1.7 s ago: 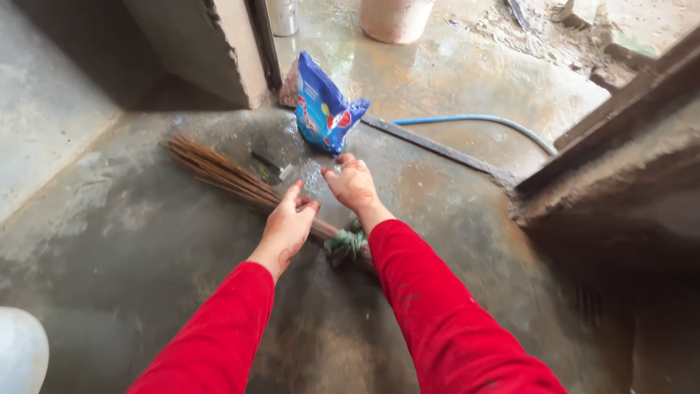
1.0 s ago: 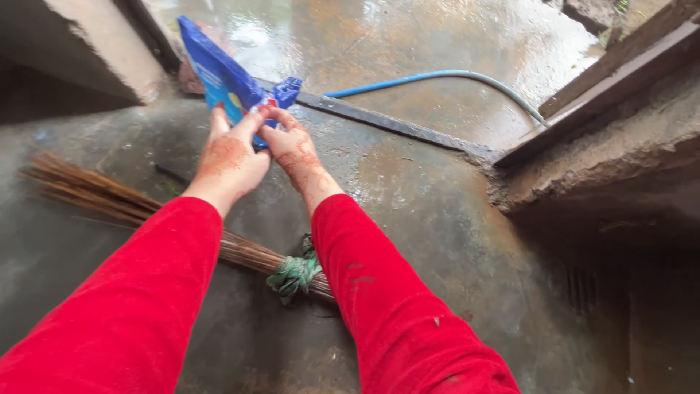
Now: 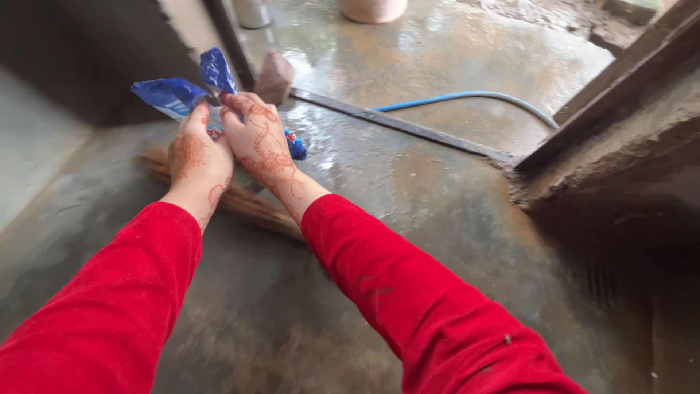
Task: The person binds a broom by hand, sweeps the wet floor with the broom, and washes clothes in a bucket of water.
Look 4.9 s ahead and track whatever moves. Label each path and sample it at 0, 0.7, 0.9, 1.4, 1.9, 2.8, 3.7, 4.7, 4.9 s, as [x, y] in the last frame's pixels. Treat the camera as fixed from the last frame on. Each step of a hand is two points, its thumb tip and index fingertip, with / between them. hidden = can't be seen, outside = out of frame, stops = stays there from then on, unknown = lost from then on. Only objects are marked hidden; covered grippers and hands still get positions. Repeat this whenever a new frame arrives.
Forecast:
blue detergent bag: [202, 107] [103, 293] [110, 297] [128, 288] stops
stick broom with green binding: [252, 206] [252, 206] [252, 206] [252, 206] [280, 229] [264, 207] [298, 208] [346, 199] [362, 184]
small razor with dark handle: [259, 179] [259, 179] [259, 179] [259, 179] [259, 179] [259, 179] [259, 179] [321, 161] [349, 148]
left hand: [227, 130]/[201, 102] [185, 301]/[148, 282] [216, 296]/[162, 273] [289, 276]/[258, 247] [306, 275]/[278, 248] [252, 246]/[276, 245] [280, 238]/[305, 240] [324, 262]/[337, 264] [323, 260]/[337, 261]
right hand: [226, 112]/[225, 98] [160, 294]/[151, 281] [187, 286]/[188, 276] [269, 262]/[274, 241] [317, 247]/[320, 234] [260, 244]/[283, 209] [318, 242]/[323, 218] [368, 237]/[377, 217] [385, 227]/[396, 207]

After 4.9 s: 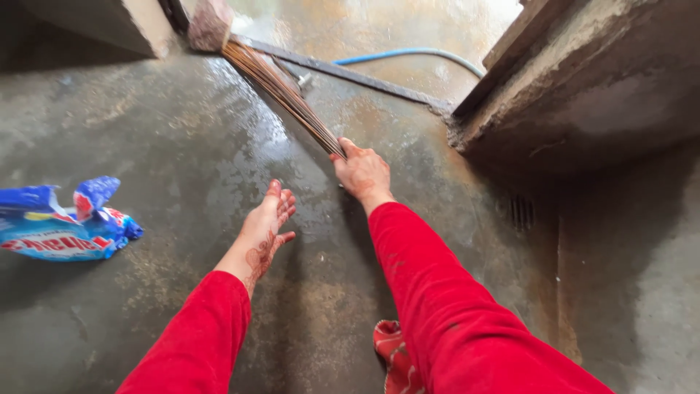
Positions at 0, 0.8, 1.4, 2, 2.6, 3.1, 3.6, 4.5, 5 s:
stick broom with green binding: [308, 120] [276, 140] [298, 137] [299, 115] [277, 191] [247, 164] [220, 168] [258, 127] [311, 137]
reddish brick piece: [209, 26] [209, 26] [232, 36] [283, 42] stops
small razor with dark handle: [293, 74] [307, 84] [307, 84] [307, 84] [307, 84] [307, 84] [270, 78] [282, 76] [282, 76]
left hand: [275, 182]/[289, 191] [267, 169]/[283, 175] [263, 169]/[278, 177] [289, 184]/[279, 175] [217, 259]/[228, 215] [186, 229]/[198, 186] [162, 249]/[163, 202] [254, 183]/[255, 173] [285, 174]/[289, 169]
right hand: [332, 155]/[341, 138] [297, 167]/[308, 154] [299, 147]/[309, 141] [295, 130]/[297, 134] [280, 179]/[287, 188] [271, 172]/[274, 185] [252, 167]/[256, 180] [247, 143]/[256, 150] [329, 170]/[342, 164]

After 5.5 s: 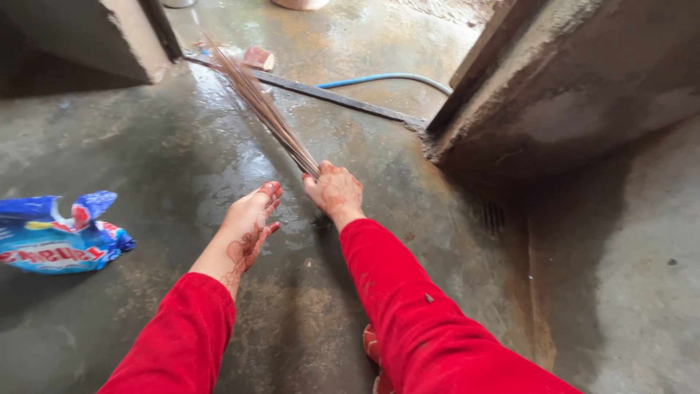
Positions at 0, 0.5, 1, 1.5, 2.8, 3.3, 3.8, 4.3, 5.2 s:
stick broom with green binding: [293, 147] [267, 159] [294, 156] [338, 142] [358, 129] [369, 123] [365, 146] [392, 100] [380, 123]
small razor with dark handle: [260, 90] [260, 90] [260, 90] hidden [285, 94] [286, 89] stops
left hand: [270, 185]/[276, 184] [265, 187]/[271, 185] [270, 191]/[274, 190] [286, 193]/[288, 191] [293, 170]/[297, 168] [301, 170]/[305, 168] [300, 167]/[305, 167] [313, 158]/[318, 157] [315, 156]/[319, 154]
right hand: [305, 175]/[322, 175] [283, 185]/[299, 184] [312, 184]/[329, 181] [353, 168]/[370, 164] [376, 157]/[393, 154] [393, 146]/[410, 147] [378, 161]/[401, 164] [407, 117]/[423, 112] [391, 141]/[412, 140]

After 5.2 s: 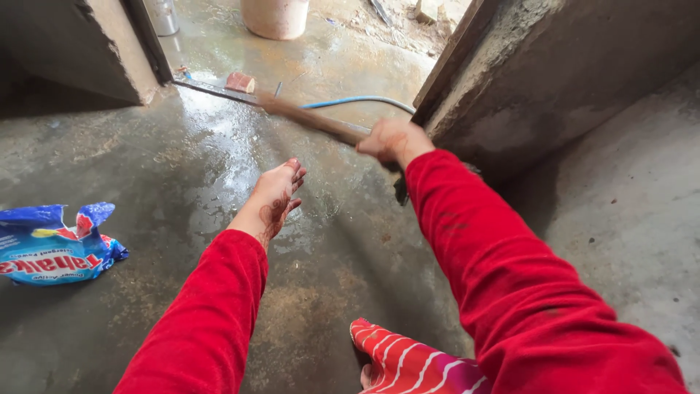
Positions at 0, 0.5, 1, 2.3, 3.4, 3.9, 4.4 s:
stick broom with green binding: [350, 132] [356, 127] [298, 167] [276, 157] [291, 159] [303, 152] [304, 159]
small razor with dark handle: [277, 90] [277, 90] [264, 100] [209, 111] hidden hidden [271, 86]
left hand: [295, 162]/[296, 161] [297, 163]/[298, 162] [282, 164]/[282, 165] [255, 178]/[258, 181] [258, 183]/[262, 186] [259, 182]/[261, 184] [266, 183]/[267, 185]
right hand: [361, 147]/[378, 147] [364, 139]/[381, 138] [300, 180]/[306, 182] [283, 177]/[295, 183] [307, 177]/[321, 179] [309, 170]/[323, 172] [320, 180]/[333, 182]

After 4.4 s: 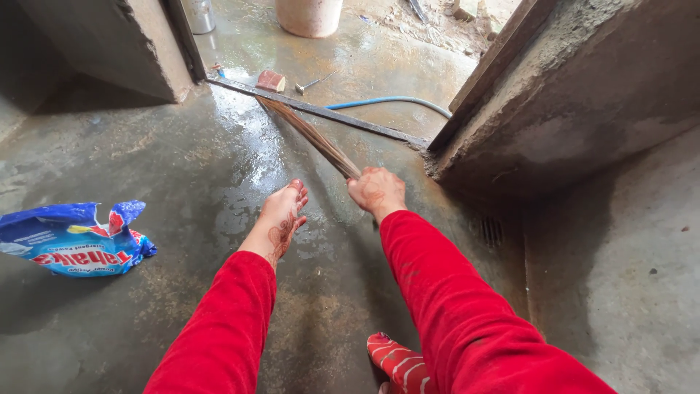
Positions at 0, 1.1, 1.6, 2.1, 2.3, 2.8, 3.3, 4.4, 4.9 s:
stick broom with green binding: [337, 159] [281, 179] [230, 204] [179, 205] [208, 195] [263, 185] [273, 177] [276, 186] [267, 193]
left hand: [297, 182]/[299, 182] [279, 201]/[263, 184] [218, 235]/[214, 210] [176, 229]/[161, 204] [206, 214]/[191, 208] [233, 194]/[251, 203] [232, 193]/[247, 203] [238, 190]/[253, 202] [240, 188]/[255, 200]
right hand: [352, 181]/[365, 183] [283, 196]/[275, 205] [253, 206]/[259, 211] [235, 204]/[244, 216] [225, 203]/[243, 227] [262, 206]/[274, 211] [275, 195]/[289, 199] [277, 200]/[290, 207] [269, 206]/[282, 213]

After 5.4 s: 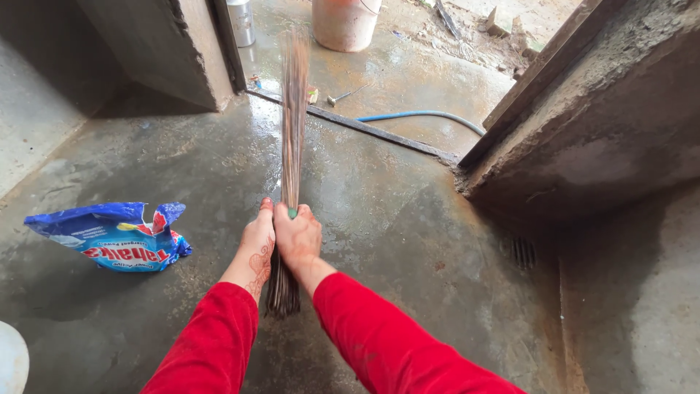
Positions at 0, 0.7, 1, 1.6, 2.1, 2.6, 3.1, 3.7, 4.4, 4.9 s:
stick broom with green binding: [291, 186] [314, 186] [287, 213] [324, 268] [368, 288] [370, 281] [372, 262] [378, 267] [508, 357] [564, 359]
left hand: [266, 201]/[284, 218] [273, 210]/[284, 220] [290, 235]/[273, 226] [249, 318]/[257, 278] [325, 305]/[319, 288] [328, 283]/[335, 275] [334, 265]/[365, 248] [344, 280]/[367, 252] [469, 351]/[481, 360] [558, 383]/[534, 369]
right hand: [281, 202]/[293, 216] [308, 194]/[314, 208] [289, 229]/[290, 237] [284, 311]/[297, 313] [345, 315]/[345, 313] [339, 314]/[337, 306] [335, 284]/[334, 286] [344, 294]/[343, 308] [446, 384]/[466, 374] [528, 376]/[573, 378]

